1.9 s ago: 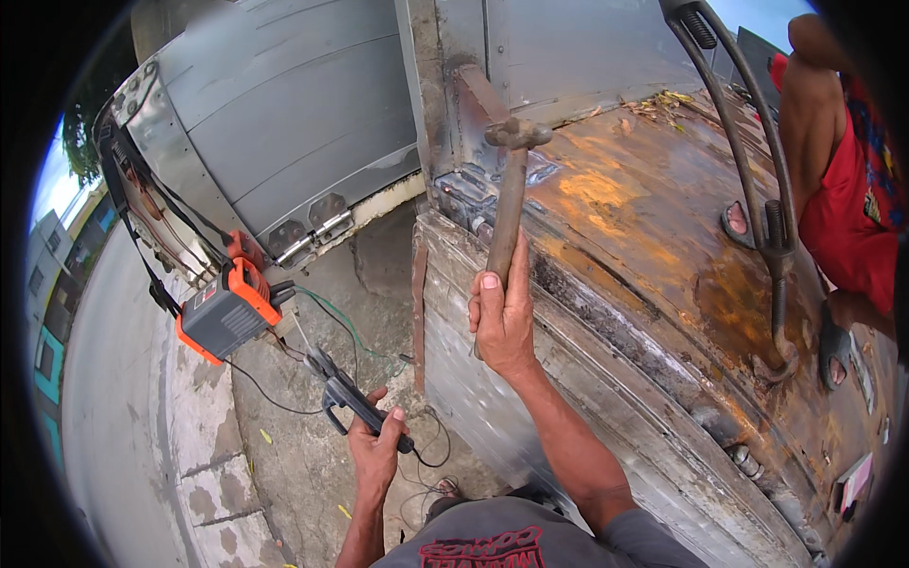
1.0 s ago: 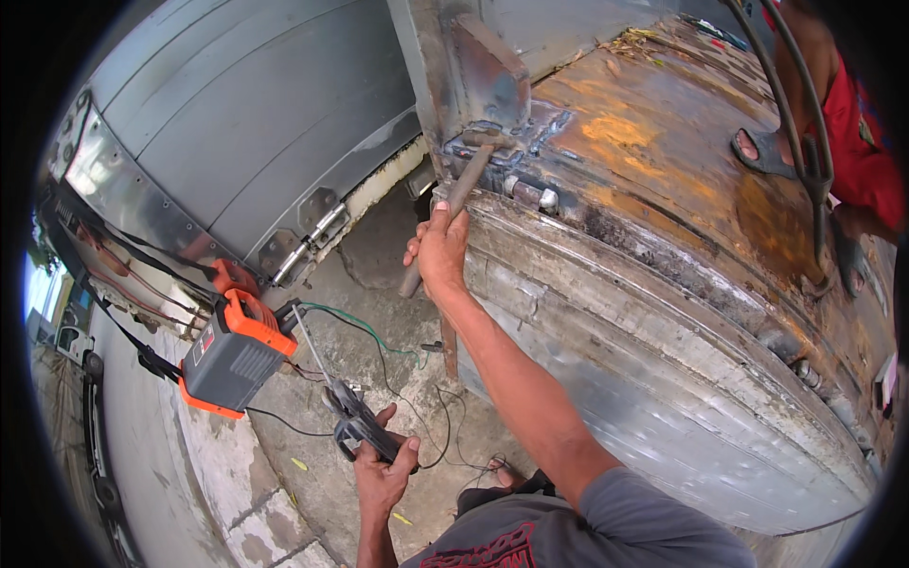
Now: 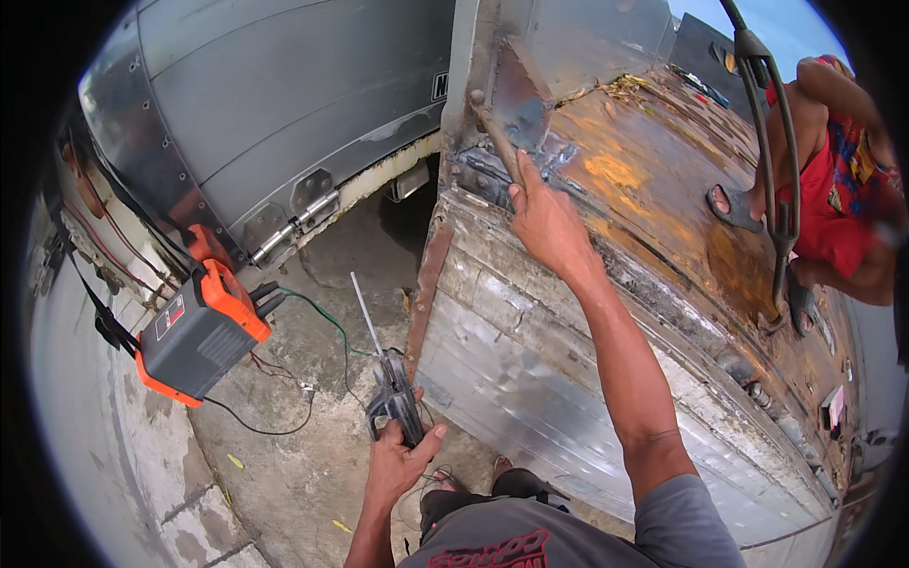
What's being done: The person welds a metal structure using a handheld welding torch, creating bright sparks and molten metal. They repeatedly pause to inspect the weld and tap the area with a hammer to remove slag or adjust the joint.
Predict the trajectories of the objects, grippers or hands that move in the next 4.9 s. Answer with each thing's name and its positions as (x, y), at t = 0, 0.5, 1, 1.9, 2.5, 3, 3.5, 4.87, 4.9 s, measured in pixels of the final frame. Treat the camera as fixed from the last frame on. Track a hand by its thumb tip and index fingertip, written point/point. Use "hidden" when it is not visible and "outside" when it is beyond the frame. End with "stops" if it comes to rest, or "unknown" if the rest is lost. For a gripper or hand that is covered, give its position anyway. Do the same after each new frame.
metal hammer with long handle: (507, 153) (527, 133) (524, 156) (650, 213) stops
black welding electrode holder with rod: (399, 399) (424, 404) (466, 374) (602, 190) (556, 193) (544, 198) stops
left hand: (440, 430)/(416, 396) (461, 430)/(434, 402) (509, 403)/(479, 380) (618, 237)/(589, 222) (537, 233)/(531, 250) (534, 236)/(526, 232) (532, 237)/(520, 233) (540, 245)/(525, 240) (541, 245)/(525, 240)
right hand: (518, 188)/(530, 158) (538, 167)/(536, 130) (551, 176)/(541, 144) (620, 245)/(594, 221) (569, 210)/(570, 181) (557, 213)/(558, 186) stops

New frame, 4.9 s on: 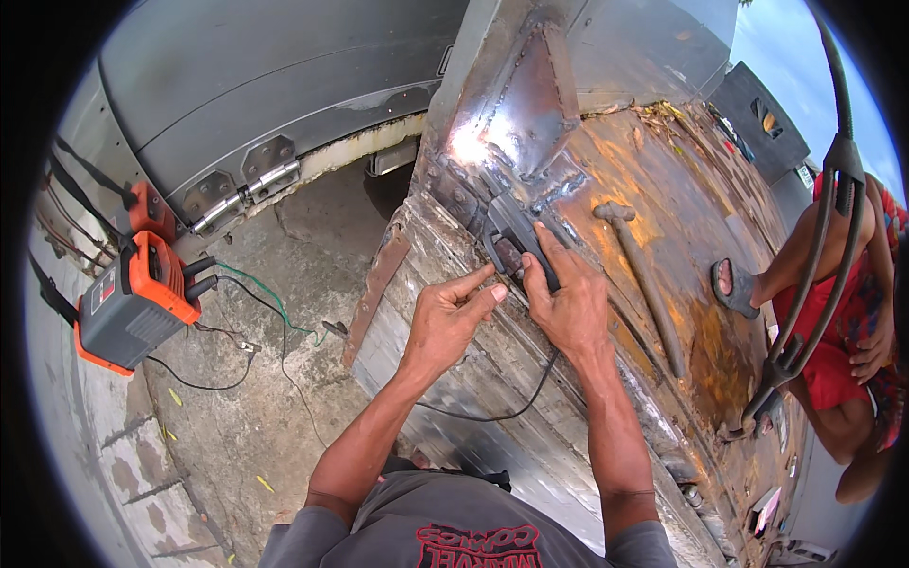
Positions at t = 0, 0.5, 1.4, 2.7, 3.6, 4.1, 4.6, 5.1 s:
black welding electrode holder with rod: (518, 234) (516, 229) (515, 226) (539, 218) (530, 214) (528, 212) (538, 211) (540, 211)
left hand: (505, 291)/(491, 272) (505, 286)/(490, 268) (505, 286)/(487, 266) (523, 294)/(502, 257) (522, 291)/(493, 254) (521, 289)/(493, 253) (526, 299)/(502, 254) (537, 300)/(508, 261)
right hand: (529, 261)/(540, 224) (529, 257)/(539, 222) (525, 254)/(538, 216) (549, 243)/(560, 213) (538, 235)/(551, 214) (537, 234)/(550, 213) (549, 235)/(559, 209) (558, 239)/(563, 207)

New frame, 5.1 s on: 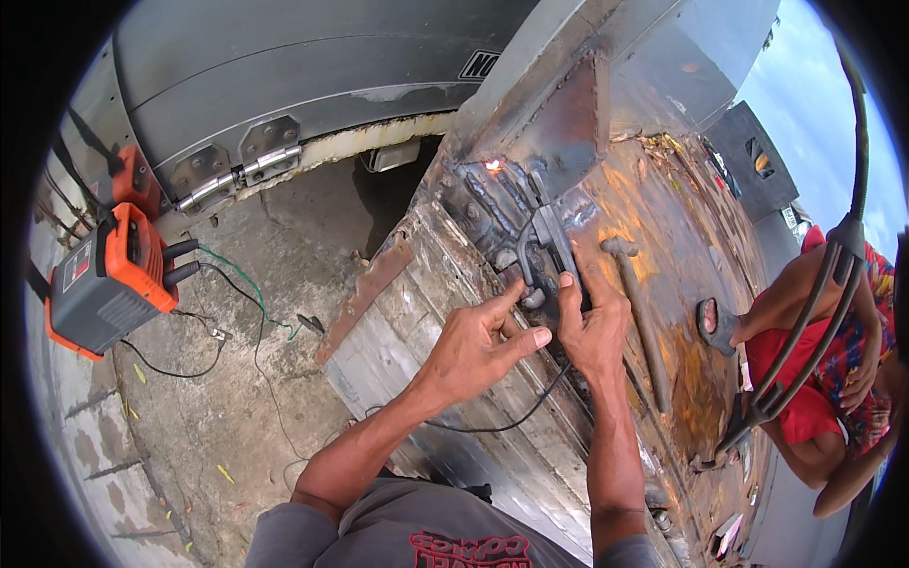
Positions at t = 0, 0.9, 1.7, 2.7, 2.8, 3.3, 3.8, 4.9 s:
black welding electrode holder with rod: (554, 244) (550, 244) (550, 244) (548, 246) (542, 247) (534, 248) (525, 250) (518, 238)
left hand: (545, 337)/(513, 290) (544, 334)/(508, 283) (547, 342)/(511, 287) (547, 344)/(511, 292) (546, 344)/(509, 292) (535, 341)/(501, 290) (526, 345)/(496, 296) (512, 321)/(487, 282)
right hand: (570, 276)/(576, 243) (565, 272)/(572, 246) (564, 274)/(571, 244) (561, 278)/(572, 241) (556, 281)/(568, 241) (545, 284)/(558, 245) (538, 291)/(551, 246) (523, 279)/(541, 236)

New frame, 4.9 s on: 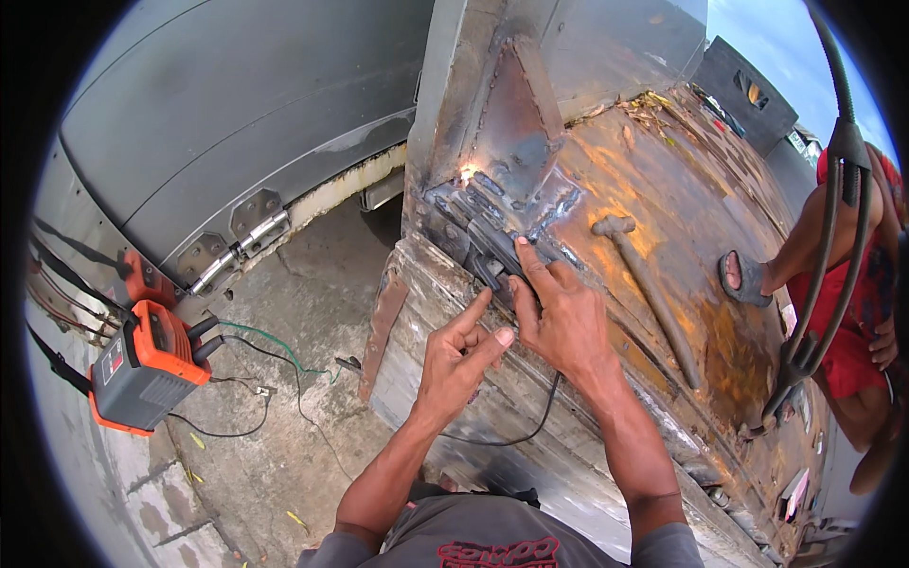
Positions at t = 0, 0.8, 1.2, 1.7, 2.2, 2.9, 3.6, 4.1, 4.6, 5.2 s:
black welding electrode holder with rod: (498, 248) (496, 251) (496, 249) (497, 249) (496, 252) (494, 248) (495, 249) (511, 238) (529, 209) (522, 211)
left hand: (509, 332)/(485, 296) (504, 334)/(483, 299) (503, 331)/(482, 297) (504, 330)/(482, 296) (504, 333)/(482, 299) (505, 328)/(480, 298) (505, 331)/(479, 297) (509, 331)/(483, 288) (532, 323)/(501, 266) (521, 319)/(493, 263)
right hand: (514, 287)/(521, 240) (513, 293)/(519, 244) (510, 289)/(520, 241) (512, 287)/(519, 239) (514, 291)/(519, 243) (513, 288)/(519, 239) (510, 291)/(517, 242) (525, 272)/(534, 232) (550, 238)/(556, 220) (540, 231)/(551, 216)

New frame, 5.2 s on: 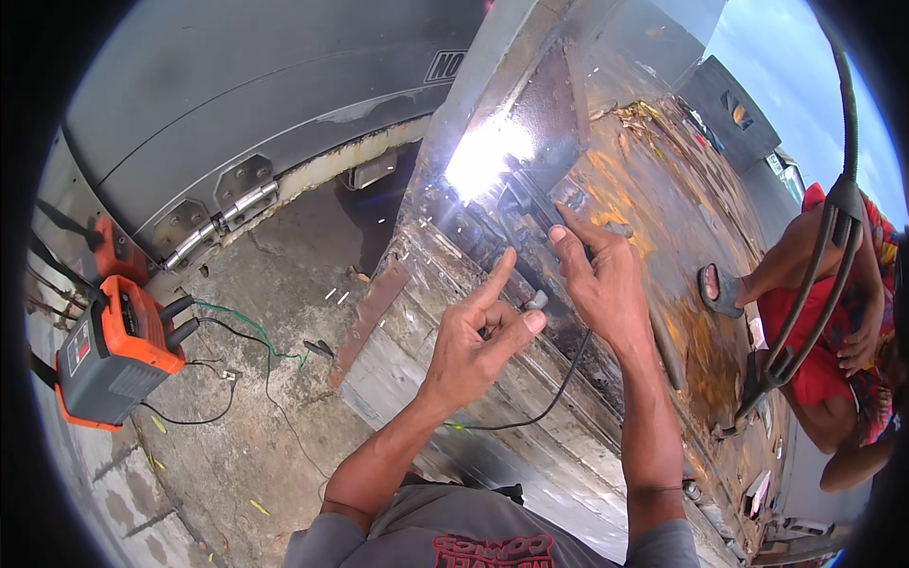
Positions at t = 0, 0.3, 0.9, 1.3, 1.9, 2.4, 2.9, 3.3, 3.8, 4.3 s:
black welding electrode holder with rod: (540, 209) (537, 208) (543, 209) (537, 207) (535, 206) (533, 207) (530, 206) (529, 205) (547, 232) (506, 245)
left hand: (537, 317)/(504, 258) (536, 318)/(504, 257) (542, 322)/(508, 262) (535, 320)/(507, 260) (534, 316)/(503, 259) (533, 318)/(503, 262) (534, 317)/(500, 261) (534, 315)/(500, 258) (546, 342)/(513, 281) (520, 345)/(486, 295)
right hand: (560, 232)/(565, 217) (557, 232)/(562, 218) (563, 237)/(567, 219) (557, 235)/(562, 218) (554, 233)/(559, 216) (554, 233)/(558, 217) (551, 232)/(555, 215) (550, 234)/(553, 218) (568, 265)/(568, 228) (525, 290)/(529, 240)

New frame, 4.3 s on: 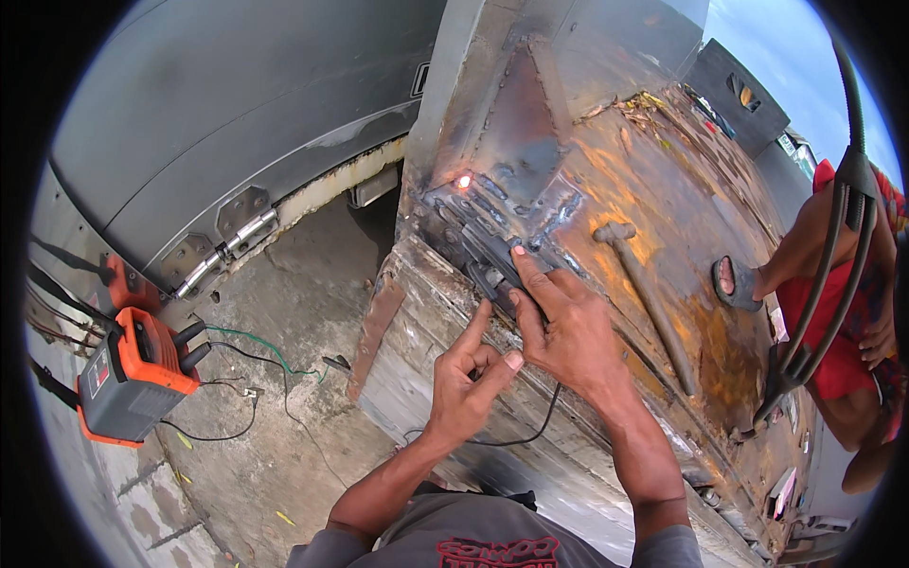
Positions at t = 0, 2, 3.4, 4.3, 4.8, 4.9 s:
black welding electrode holder with rod: (494, 257) (488, 253) (478, 245) stops
left hand: (515, 358)/(483, 308) (499, 355)/(475, 302) (486, 345)/(459, 292) (482, 355)/(461, 297) (488, 350)/(464, 296) (489, 349)/(464, 296)
right hand: (518, 302)/(518, 251) (507, 299)/(512, 251) (492, 296)/(500, 241) stops

